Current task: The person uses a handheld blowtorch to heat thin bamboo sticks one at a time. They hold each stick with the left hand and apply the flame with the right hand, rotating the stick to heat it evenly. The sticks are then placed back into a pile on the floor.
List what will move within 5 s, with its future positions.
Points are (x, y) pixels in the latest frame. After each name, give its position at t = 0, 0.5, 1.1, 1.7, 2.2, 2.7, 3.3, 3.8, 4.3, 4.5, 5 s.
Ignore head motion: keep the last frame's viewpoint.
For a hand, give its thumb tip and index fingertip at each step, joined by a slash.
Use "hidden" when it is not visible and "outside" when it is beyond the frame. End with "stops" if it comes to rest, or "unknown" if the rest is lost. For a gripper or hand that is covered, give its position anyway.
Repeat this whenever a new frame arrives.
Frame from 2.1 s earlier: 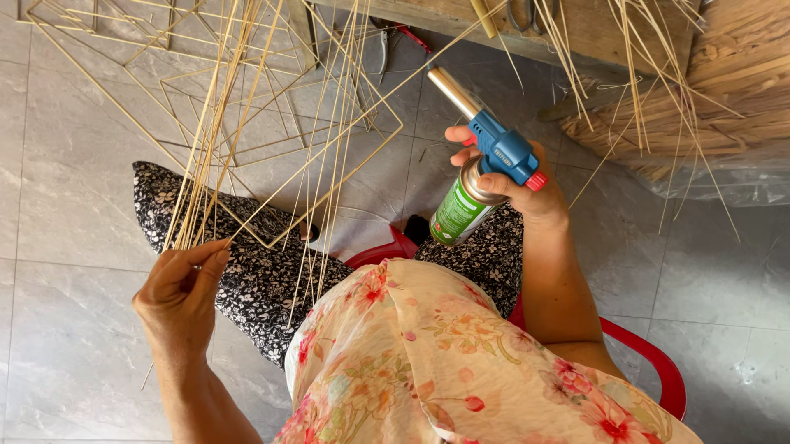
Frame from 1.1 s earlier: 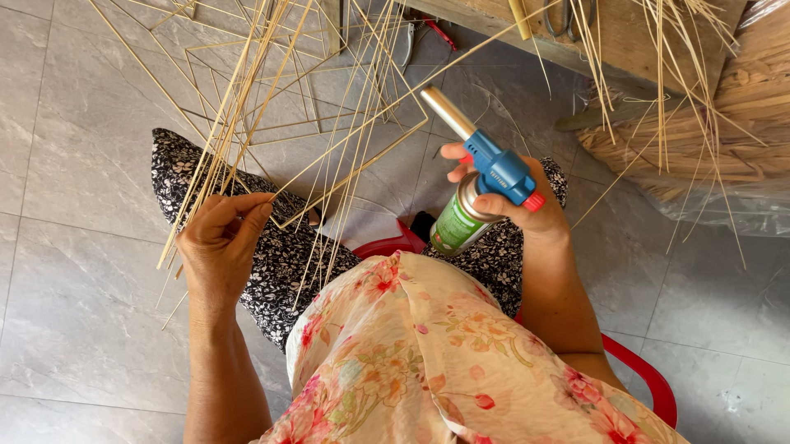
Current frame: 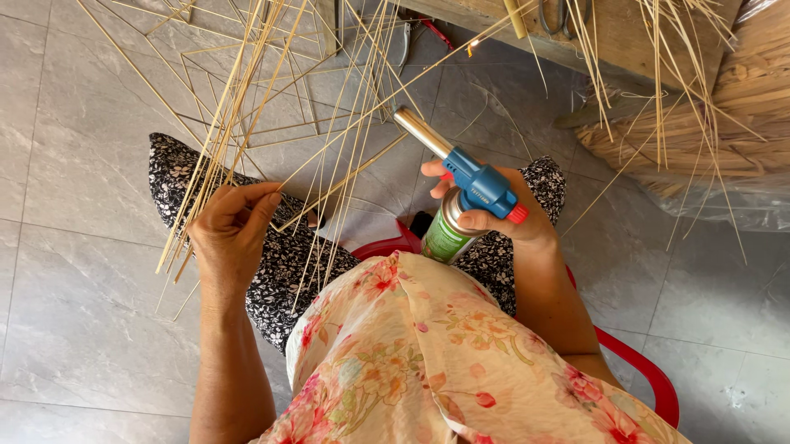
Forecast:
blue blowtorch with green gas canister: (467, 201) (506, 183) (488, 184) (470, 197) (438, 207) (425, 188) (437, 181) (468, 194) (473, 186) (495, 166) (431, 181)
thin bamboo stick: (400, 90) (401, 84) (418, 86) (410, 82) (417, 82) (420, 92) (483, 95) (395, 82) (397, 81) (396, 82) (452, 89)
left hand: (276, 194)/(271, 183) (285, 189)/(281, 179) (306, 183)/(302, 173) (314, 177)/(316, 169) (333, 173)/(333, 166) (357, 184)/(357, 171) (371, 200)/(372, 186) (326, 178)/(327, 169) (330, 173)/(331, 162) (332, 175)/(333, 165) (371, 188)/(373, 175)
right hand: (463, 221)/(447, 170) (499, 199)/(492, 143) (477, 199)/(467, 149) (461, 211)/(448, 159) (428, 231)/(412, 172) (410, 207)/(398, 146) (426, 198)/(412, 140) (458, 214)/(443, 152) (464, 200)/(450, 147) (487, 173)/(484, 114) (421, 199)/(405, 138)

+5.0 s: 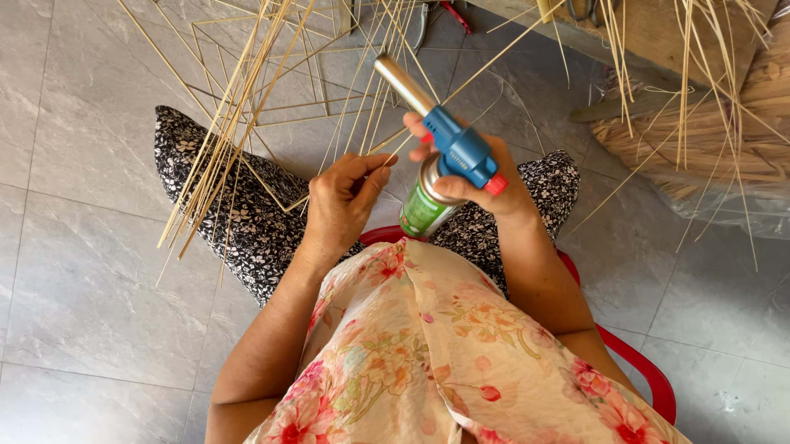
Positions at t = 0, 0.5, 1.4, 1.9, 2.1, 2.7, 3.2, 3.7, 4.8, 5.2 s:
blue blowtorch with green gas canister: (448, 170) (482, 147) (504, 166) (460, 157) (464, 163) (469, 197) (511, 167) (542, 181) (561, 181) (560, 179)
thin bamboo stick: (476, 74) (462, 88) (425, 62) (462, 77) (447, 76) (402, 68) (261, 72) (246, 100) hidden hidden
left hand: (384, 174)/(387, 161) (337, 187)/(342, 179) (341, 153)/(345, 145) (380, 171)/(383, 158) (368, 169)/(368, 157) (355, 149)/(354, 136) (236, 180)/(234, 170) (193, 222)/(182, 219) (369, 84)/(365, 87) (377, 76)/(375, 81)
right hand: (437, 189)/(424, 124) (473, 163)/(464, 101) (495, 176)/(493, 113) (447, 174)/(437, 115) (453, 179)/(442, 119) (461, 220)/(441, 162) (509, 176)/(505, 117) (544, 183)/(544, 131) (555, 188)/(557, 135) (554, 185)/(553, 134)

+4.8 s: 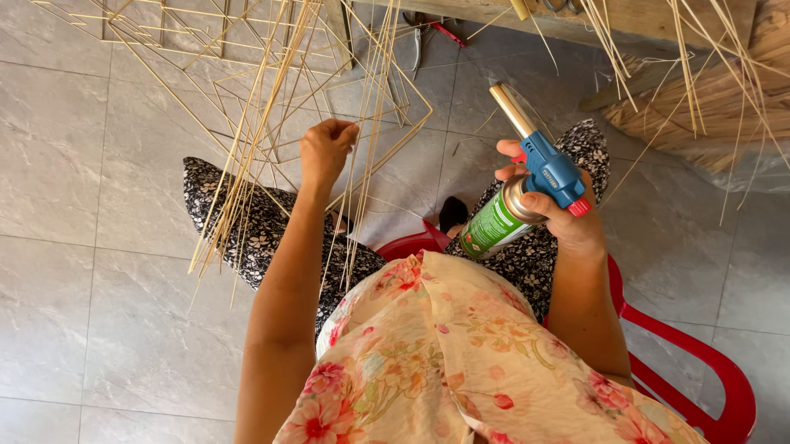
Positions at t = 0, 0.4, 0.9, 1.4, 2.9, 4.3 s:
blue blowtorch with green gas canister: (528, 192) (527, 191) (517, 193) (509, 198) (504, 200) (502, 197)
left hand: (352, 126)/(350, 128) (359, 117)/(359, 121) (342, 122)/(339, 127) (309, 158)/(310, 155) (330, 124)/(330, 128) (288, 212)/(283, 193)
right hand: (522, 200)/(519, 149) (520, 198)/(514, 149) (509, 198)/(505, 152) (503, 202)/(498, 158) (499, 208)/(494, 162) (496, 201)/(491, 156)

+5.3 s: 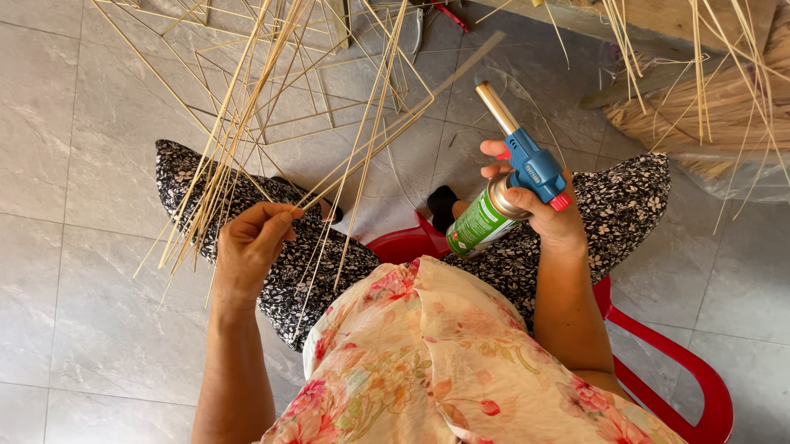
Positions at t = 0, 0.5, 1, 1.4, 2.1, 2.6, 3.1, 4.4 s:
blue blowtorch with green gas canister: (512, 190) (474, 186) (447, 190) (516, 184) (517, 163) (543, 120) (496, 181) (458, 155)
thin bamboo stick: (401, 121) (474, 164) (476, 127) (447, 92) (424, 85) (420, 85) (415, 90) (429, 110)
left hand: (287, 213)/(298, 207) (361, 247)/(374, 243) (398, 209)/(408, 202) (343, 203)/(354, 188) (329, 207)/(339, 193) (330, 207)/(341, 193) (335, 201)/(345, 188) (345, 207)/(357, 199)
right hand: (508, 194)/(502, 145) (469, 198)/(452, 145) (439, 207)/(422, 151) (514, 199)/(503, 148) (518, 177)/(505, 119) (540, 116)/(534, 62) (486, 198)/(470, 147) (451, 169)/(435, 117)

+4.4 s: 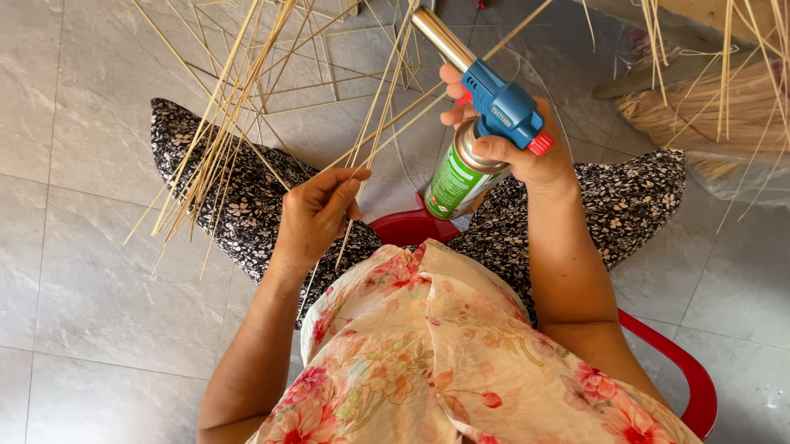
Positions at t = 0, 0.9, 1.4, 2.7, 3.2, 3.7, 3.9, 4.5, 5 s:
blue blowtorch with green gas canister: (484, 136) (504, 144) (453, 153) (459, 161) (473, 141) (478, 187) (490, 171) (468, 167) (481, 159)
thin bamboo stick: (454, 85) (428, 69) (458, 69) (463, 82) (434, 76) (404, 70) (403, 71) (474, 83) (438, 69)
left hand: (355, 182)/(368, 174) (356, 158)/(369, 151) (394, 168)/(401, 152) (392, 168)/(403, 157) (342, 164)/(351, 159) (354, 139)/(364, 137) (357, 141)/(367, 139) (400, 167)/(413, 153) (358, 163)/(366, 158)
right hand: (476, 150)/(463, 93) (498, 153)/(490, 101) (444, 166)/(427, 110) (453, 180)/(429, 116) (463, 163)/(445, 91) (466, 207)/(446, 146) (479, 186)/(466, 131) (463, 185)/(445, 124) (474, 179)/(458, 118)

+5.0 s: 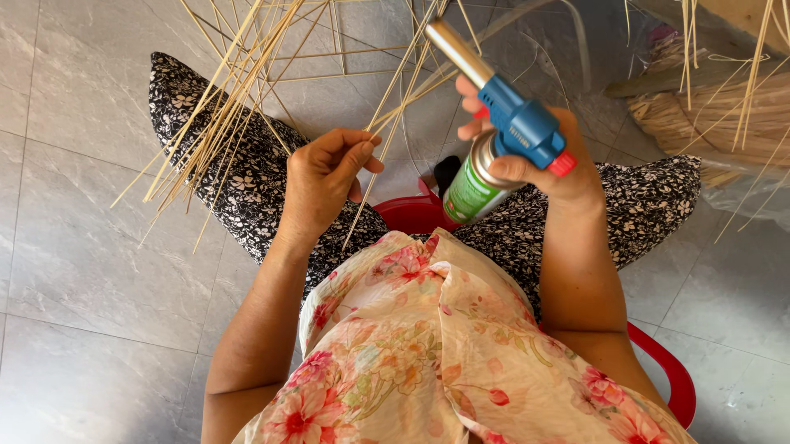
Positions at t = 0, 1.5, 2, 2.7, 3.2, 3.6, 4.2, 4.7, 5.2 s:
blue blowtorch with green gas canister: (502, 152) (540, 179) (546, 184) (547, 183) (566, 155) (616, 122) (604, 131) (555, 162) (501, 191)
thin bamboo stick: hidden hidden hidden (378, 39) (393, 85) (409, 107) (415, 108) (411, 105) (404, 104)
left hand: (368, 145)/(377, 141) (124, 175)/(97, 163) (387, 93)/(378, 83) (341, 98)/(337, 98) (299, 185)/(305, 177) (301, 204)/(306, 194) (308, 201)/(312, 193) (313, 192)/(318, 187) (321, 183)/(325, 177)
right hand: (494, 173)/(482, 107) (537, 188)/(528, 138) (544, 193)/(536, 138) (544, 189)/(537, 135) (566, 162)/(564, 104) (620, 118)/(619, 64) (604, 132)/(602, 77) (546, 175)/(537, 115) (487, 212)/(469, 157)

